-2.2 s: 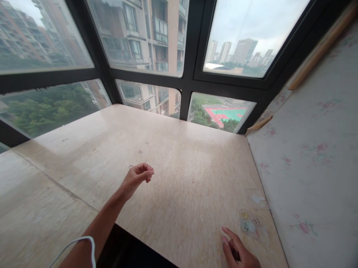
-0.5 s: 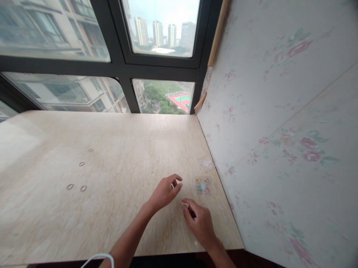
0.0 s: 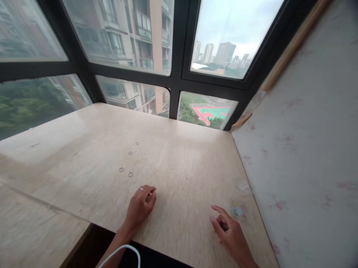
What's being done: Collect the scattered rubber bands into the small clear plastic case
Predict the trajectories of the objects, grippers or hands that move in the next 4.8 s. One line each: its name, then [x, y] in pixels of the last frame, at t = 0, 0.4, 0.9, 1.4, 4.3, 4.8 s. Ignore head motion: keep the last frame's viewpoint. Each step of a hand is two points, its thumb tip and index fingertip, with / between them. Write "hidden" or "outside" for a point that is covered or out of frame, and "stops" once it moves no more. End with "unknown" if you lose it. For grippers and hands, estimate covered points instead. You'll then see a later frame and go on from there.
small dark rubber band: [130, 174] [130, 174] [130, 177] [144, 180] hidden hidden
small dark rubber band: [121, 170] [121, 170] [121, 170] [121, 170] [122, 169] [138, 164]
left hand: [154, 192]/[156, 192] [146, 192]/[150, 193] [145, 194]/[149, 194] [145, 192]/[150, 191] [119, 169]/[119, 173] [137, 164]/[136, 167]
right hand: [212, 217]/[209, 207] [156, 179]/[157, 178] [130, 177]/[130, 177] [145, 178]/[144, 179] unknown

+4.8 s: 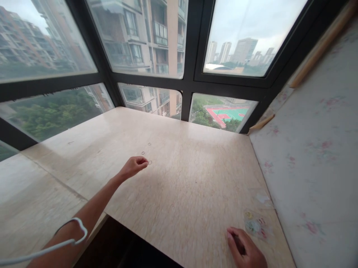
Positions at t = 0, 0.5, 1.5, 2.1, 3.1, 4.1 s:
small dark rubber band: [149, 163] [203, 182] hidden hidden hidden hidden
small dark rubber band: [143, 153] [143, 153] [143, 153] [143, 153] [143, 155] [159, 172]
left hand: [149, 164]/[147, 167] [201, 181]/[198, 185] [262, 221]/[270, 218] [164, 180]/[165, 177] [150, 187]/[154, 185] [149, 187]/[153, 184]
right hand: [230, 234]/[227, 234] [232, 234]/[227, 234] [235, 234]/[230, 232] [223, 219]/[221, 219] [141, 157]/[143, 154] [159, 174]/[163, 173]

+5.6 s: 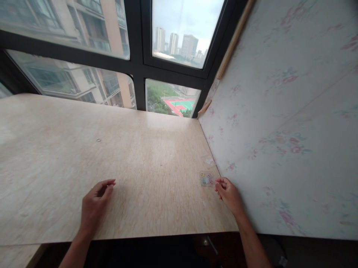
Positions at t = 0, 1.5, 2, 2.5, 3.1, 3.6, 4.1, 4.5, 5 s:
small dark rubber band: [98, 140] [96, 143] [100, 141] [139, 147] [194, 170] hidden hidden hidden hidden
left hand: [112, 186]/[113, 182] [95, 144]/[95, 147] [99, 140]/[101, 143] [137, 145]/[139, 147] [193, 168]/[195, 171] [203, 177]/[204, 181] [183, 172]/[186, 172] [135, 174]/[137, 172] [119, 178]/[122, 177]

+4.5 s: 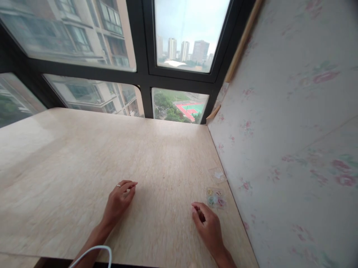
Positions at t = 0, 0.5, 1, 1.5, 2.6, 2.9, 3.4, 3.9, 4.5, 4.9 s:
left hand: [135, 188]/[137, 185] [119, 191]/[123, 190] [116, 194]/[121, 192] stops
right hand: [195, 209]/[191, 208] [193, 209]/[192, 207] [194, 209]/[192, 207] [195, 211]/[192, 208] [196, 214]/[191, 211] [197, 214]/[192, 211] [214, 203]/[215, 184] [219, 206]/[216, 183] [215, 184]/[219, 171] [211, 177]/[213, 167]

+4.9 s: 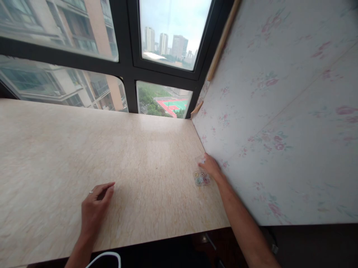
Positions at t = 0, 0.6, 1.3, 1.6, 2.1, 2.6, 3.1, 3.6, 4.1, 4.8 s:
clear plastic lid with white label: [202, 160] [195, 169] [195, 188] [194, 197] [193, 183] [202, 177] [204, 177] [203, 177] stops
left hand: [113, 188]/[114, 185] [134, 188]/[135, 184] [194, 212]/[195, 169] [184, 204]/[191, 176] [188, 196]/[183, 174] [204, 186]/[198, 169] [204, 185]/[200, 170] [202, 186]/[199, 171] [203, 185]/[201, 171] [199, 188]/[201, 171]
right hand: [198, 164]/[199, 155] [202, 163]/[188, 163] [198, 172]/[185, 184] [195, 176]/[183, 193] [216, 180]/[202, 170] [210, 180]/[207, 168] [210, 180]/[209, 169] [209, 181]/[208, 170] [208, 180]/[208, 168] [204, 185]/[206, 169]

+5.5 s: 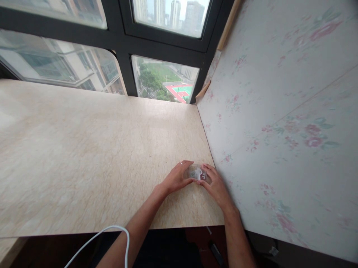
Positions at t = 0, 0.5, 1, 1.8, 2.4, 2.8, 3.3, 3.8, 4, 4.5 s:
small clear plastic case: [197, 174] [198, 175] [197, 174] [210, 175] [210, 179] stops
clear plastic lid with white label: [197, 173] [198, 173] [197, 172] [210, 173] [211, 177] stops
left hand: [195, 180]/[195, 163] [195, 181]/[195, 165] [194, 181]/[194, 164] [208, 183]/[205, 167] [192, 182]/[189, 162] [103, 181]/[108, 177] [92, 184]/[97, 180] stops
right hand: [199, 179]/[199, 166] [198, 179]/[197, 167] [200, 177]/[197, 166] [212, 205]/[214, 193] [202, 199]/[201, 191] [165, 181]/[162, 181] [159, 180]/[158, 183] stops

